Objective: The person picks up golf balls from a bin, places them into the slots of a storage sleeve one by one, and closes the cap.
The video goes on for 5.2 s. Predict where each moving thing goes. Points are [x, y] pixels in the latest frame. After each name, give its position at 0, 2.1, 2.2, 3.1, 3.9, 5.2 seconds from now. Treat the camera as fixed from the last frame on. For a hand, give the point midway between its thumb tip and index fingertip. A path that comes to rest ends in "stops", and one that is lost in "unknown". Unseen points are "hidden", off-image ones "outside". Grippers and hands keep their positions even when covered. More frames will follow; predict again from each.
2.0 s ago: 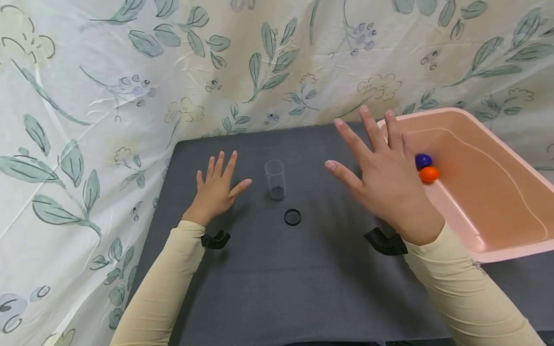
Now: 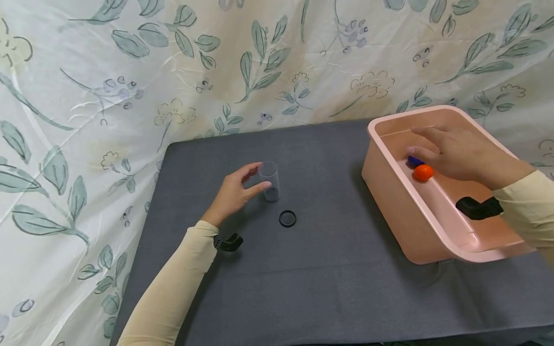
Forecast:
orange golf ball: [423, 173] hidden [417, 172] [417, 164] [416, 151] [383, 120]

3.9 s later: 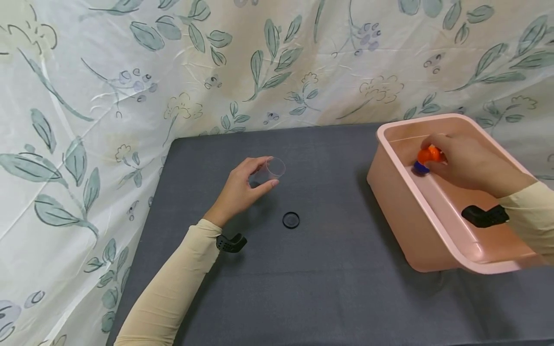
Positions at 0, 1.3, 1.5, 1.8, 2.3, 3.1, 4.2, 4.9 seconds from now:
orange golf ball: [428, 155] [400, 123] [382, 127] [363, 132] [344, 131] [305, 142] [281, 160] [272, 187]
right hand: [429, 158] [399, 127] [381, 132] [363, 136] [345, 134] [307, 144] [283, 162] [292, 154]

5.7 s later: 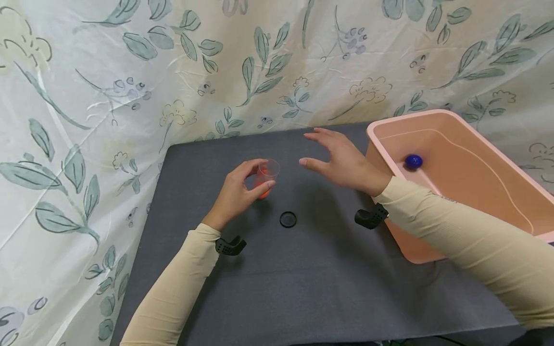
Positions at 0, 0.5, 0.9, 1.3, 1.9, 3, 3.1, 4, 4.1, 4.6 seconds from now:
right hand: [306, 149] [327, 136] [352, 120] [376, 115] [405, 122] [408, 144] [405, 148] [406, 169] [409, 168] [416, 172]

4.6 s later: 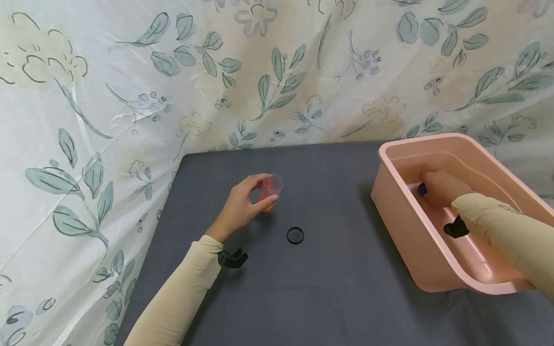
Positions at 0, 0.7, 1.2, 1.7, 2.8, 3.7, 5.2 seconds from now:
blue golf ball: [422, 189] [429, 182] [426, 178] [428, 165] [395, 143] [344, 158] [302, 172]
right hand: [429, 190] [423, 182] [421, 181] [423, 168] [394, 142] [343, 158] [301, 172]

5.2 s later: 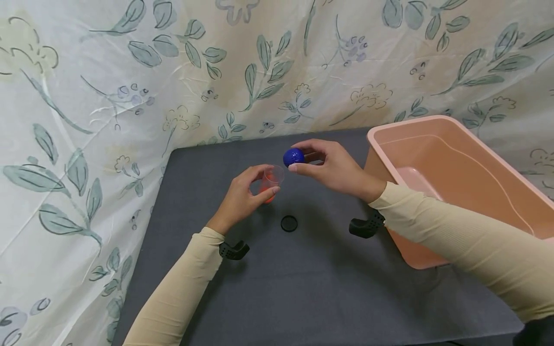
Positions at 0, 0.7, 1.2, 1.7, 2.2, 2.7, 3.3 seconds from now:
blue golf ball: [293, 159] [277, 166] [274, 172] [269, 187] stops
right hand: [293, 160] [276, 167] [274, 171] [280, 163] [290, 153] [312, 142] [356, 119]

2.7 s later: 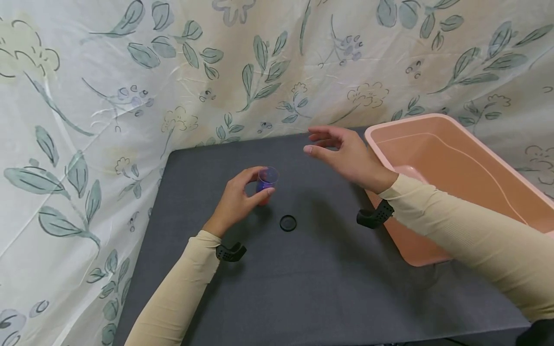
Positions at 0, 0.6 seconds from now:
right hand: [309, 139] [352, 116]

